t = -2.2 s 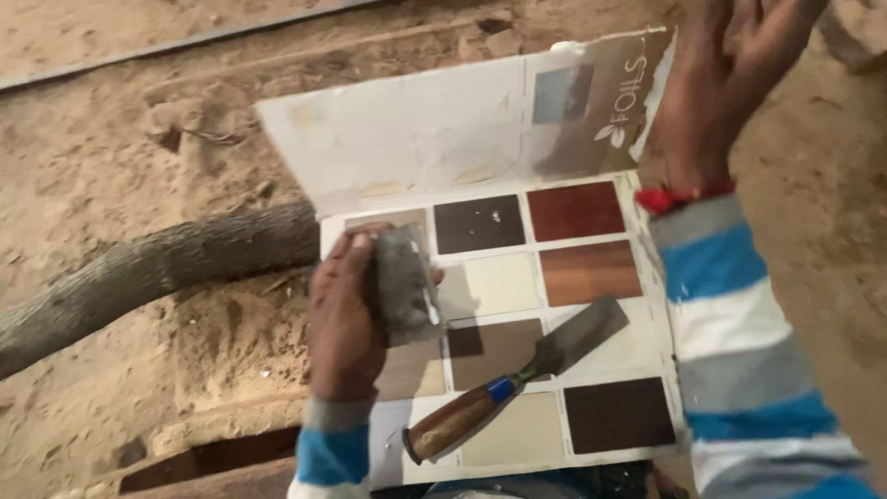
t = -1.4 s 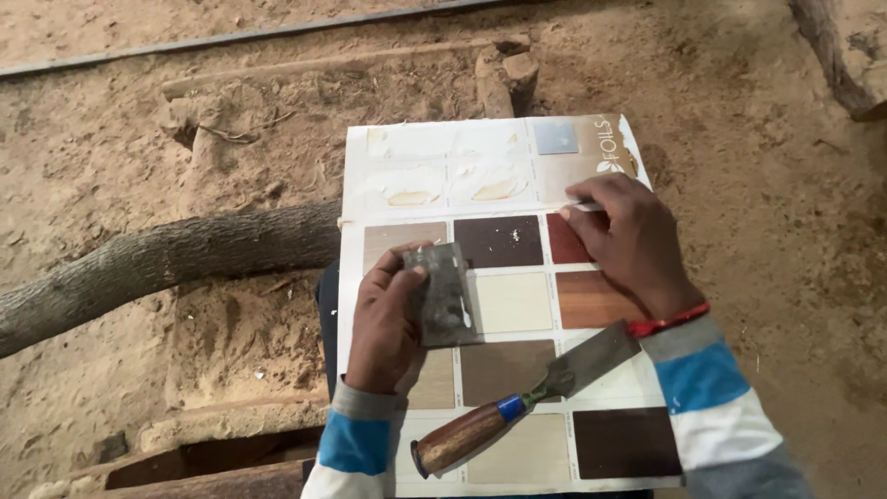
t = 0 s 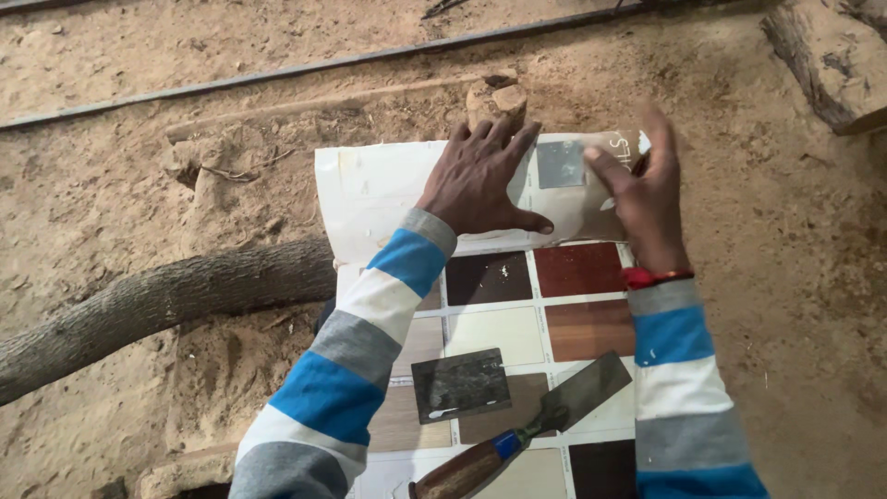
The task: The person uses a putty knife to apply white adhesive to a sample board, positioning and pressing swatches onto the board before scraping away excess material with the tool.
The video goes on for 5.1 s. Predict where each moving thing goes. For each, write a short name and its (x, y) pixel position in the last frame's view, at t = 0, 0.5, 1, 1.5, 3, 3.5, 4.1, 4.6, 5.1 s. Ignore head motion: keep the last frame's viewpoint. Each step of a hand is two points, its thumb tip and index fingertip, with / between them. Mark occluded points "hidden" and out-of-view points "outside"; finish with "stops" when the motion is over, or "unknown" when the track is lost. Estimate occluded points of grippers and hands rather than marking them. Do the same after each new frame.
small square silver swatch: (560, 164) (565, 182) (575, 202) (575, 212) (574, 209) (573, 208) (573, 200) (573, 202) (565, 198)
left hand: (554, 234)/(535, 115) (547, 239)/(524, 155) (552, 241)/(526, 182) (516, 227)/(534, 185) (514, 225)/(531, 189) (518, 223)/(532, 185) (529, 226)/(527, 188) (522, 228)/(525, 195) (516, 226)/(523, 202)
right hand: (591, 150)/(642, 102) (531, 220)/(563, 157) (551, 239)/(570, 176) (561, 201)/(573, 189) (567, 189)/(575, 184) (570, 190)/(577, 182) (560, 237)/(569, 171) (560, 235)/(569, 179) (558, 218)/(570, 189)

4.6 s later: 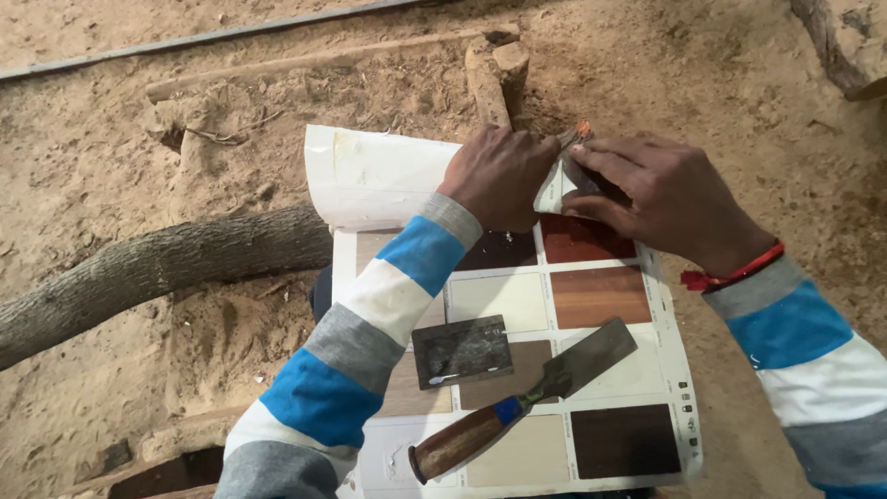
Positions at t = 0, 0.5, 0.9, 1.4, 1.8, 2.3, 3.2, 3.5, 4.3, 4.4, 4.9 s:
small square silver swatch: (582, 176) (573, 172) (620, 123) (559, 207) (521, 209) (508, 264) (492, 259) (454, 214) (472, 233) (473, 235) (486, 236)
left hand: (527, 204)/(531, 168) (520, 201)/(529, 175) (548, 207)/(546, 138) (528, 215)/(528, 207) (497, 232)/(498, 231) (503, 268)/(508, 241) (479, 272)/(509, 230) (436, 218)/(461, 183) (455, 230)/(479, 205) (456, 231)/(480, 208) (482, 262)/(500, 204)
right hand: (569, 210)/(580, 150) (566, 193)/(579, 161) (652, 100)/(600, 114) (564, 169)/(540, 202) (542, 201)/(544, 185) (519, 242)/(530, 217) (511, 235)/(509, 218) (496, 249)/(507, 241) (479, 266)/(486, 253) (481, 268)/(487, 257) (490, 263)/(503, 256)

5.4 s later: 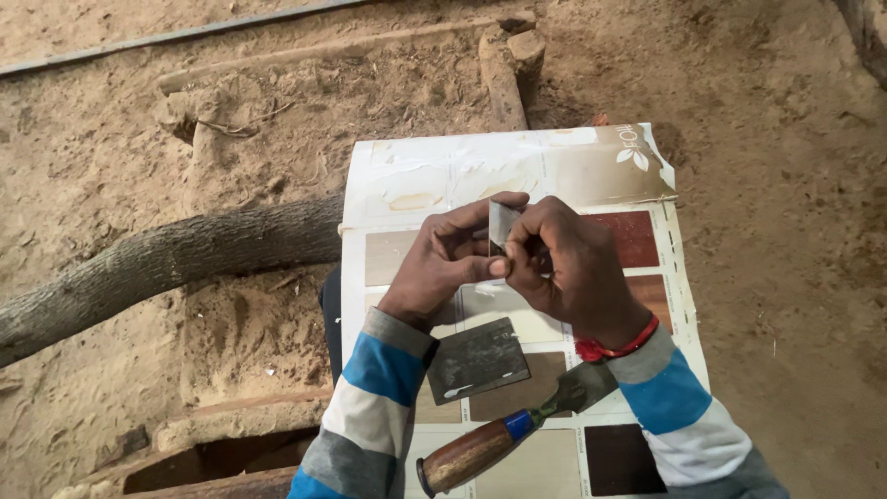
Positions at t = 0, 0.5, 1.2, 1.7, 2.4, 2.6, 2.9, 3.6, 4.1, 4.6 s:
small square silver swatch: (503, 227) (500, 225) (495, 220) (495, 216) (504, 222) (503, 224) (504, 223) (513, 230) (513, 231) (520, 236)
left hand: (508, 272)/(522, 202) (508, 266)/(519, 198) (507, 259)/(510, 185) (511, 256)/(507, 185) (518, 264)/(508, 188) (527, 264)/(513, 183) (530, 267)/(515, 184) (532, 274)/(523, 189) (531, 271)/(527, 191) (533, 276)/(533, 197)
right hand: (504, 247)/(524, 242) (512, 233)/(528, 234) (504, 247)/(519, 236) (514, 225)/(523, 221) (555, 216)/(540, 209) (538, 235)/(527, 231) (532, 239)/(525, 233) (532, 247)/(537, 251) (543, 224)/(536, 223) (534, 237)/(539, 238)

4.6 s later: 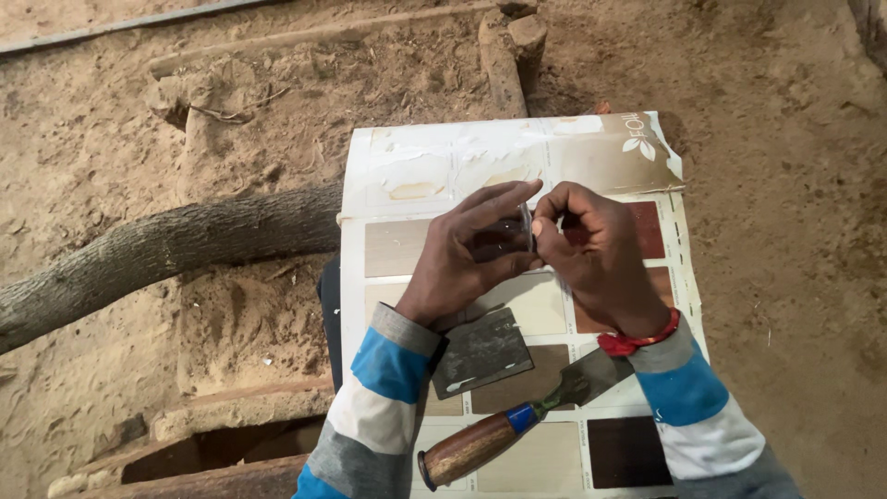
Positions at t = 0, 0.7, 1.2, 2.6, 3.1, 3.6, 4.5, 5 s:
dark grey rectangular swatch: (481, 351) (481, 351) (481, 351) (428, 329) (268, 391) (255, 460) outside outside
small square silver swatch: (528, 226) (481, 212) (411, 205) hidden outside stops
wooden-handled putty knife: (532, 412) (532, 412) (532, 412) (532, 412) (532, 412) (532, 412) (508, 313) (205, 403)
left hand: (535, 268)/(538, 186) (490, 209)/(509, 173) (414, 172)/(430, 152) (262, 464)/(222, 448) (285, 358)/(283, 324) (298, 377)/(301, 356) (347, 337)/(388, 309) (179, 392)/(235, 355)
right hand: (537, 227)/(542, 229) (575, 174)/(578, 169) (544, 194)/(543, 181) (435, 326)/(454, 284) (350, 293)/(356, 274) (390, 369)/(379, 323) (520, 323)/(531, 298) (382, 328)/(375, 303)

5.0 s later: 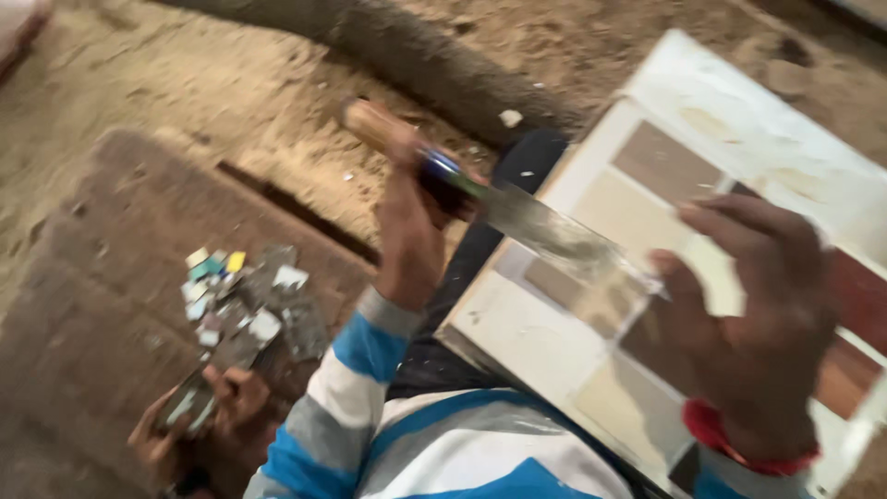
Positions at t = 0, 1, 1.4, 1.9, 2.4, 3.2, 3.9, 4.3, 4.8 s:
wooden-handled putty knife: (455, 177) (291, 232) stops
light wood-grain swatch: (575, 284) (575, 284) (575, 284) (575, 284) (575, 284) (575, 284) (575, 284) (575, 284) (573, 305)
left hand: (393, 146)/(445, 156) (458, 192)/(462, 182) (559, 221)/(550, 208) (548, 229)/(548, 202) (556, 298)/(542, 276) (561, 307)/(545, 253) (553, 302)/(528, 242) (557, 300)/(547, 257) (559, 333)/(563, 253)
right hand: (651, 250)/(687, 226) (532, 291)/(589, 224) (519, 275)/(586, 235) (547, 245)/(583, 239) (556, 246)/(582, 247) (555, 263)/(553, 232) (601, 267)/(592, 214) (590, 293)/(581, 234) (559, 353)/(601, 272)

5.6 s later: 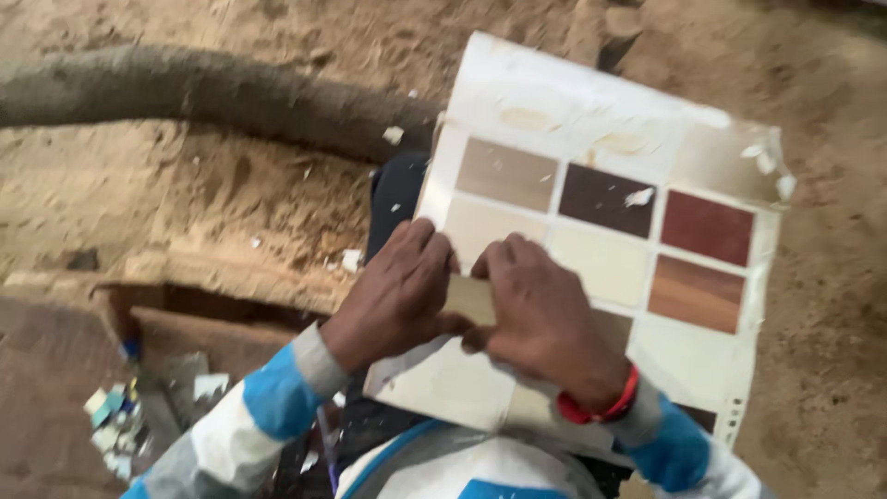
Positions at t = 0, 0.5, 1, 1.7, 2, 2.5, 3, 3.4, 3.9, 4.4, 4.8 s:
light wood-grain swatch: (470, 299) (475, 303) (460, 293) (473, 330) (517, 256) (572, 251) (550, 212) (546, 235) (543, 246) (546, 237) (551, 238)
torn white backing paper: hidden hidden hidden (475, 367) (524, 270) (584, 255) (554, 226) (554, 242) (622, 217) (621, 234) (588, 286)
left hand: (465, 328)/(447, 265) (463, 296)/(451, 269) (441, 253)/(442, 250) (435, 289)/(437, 295) (449, 236)/(471, 264) (536, 220)/(510, 197) (545, 257)/(549, 208) (559, 283)/(558, 201) (552, 273)/(547, 202) (558, 289)/(550, 197) (549, 286)/(564, 205)
right hand: (460, 348)/(486, 281) (502, 307)/(504, 281) (465, 331)/(481, 261) (494, 365)/(479, 316) (544, 266)/(521, 240) (623, 234)/(550, 247) (632, 214)/(612, 184) (562, 253)/(560, 237) (630, 221)/(614, 222) (626, 234)/(641, 214) (541, 274)/(558, 249)

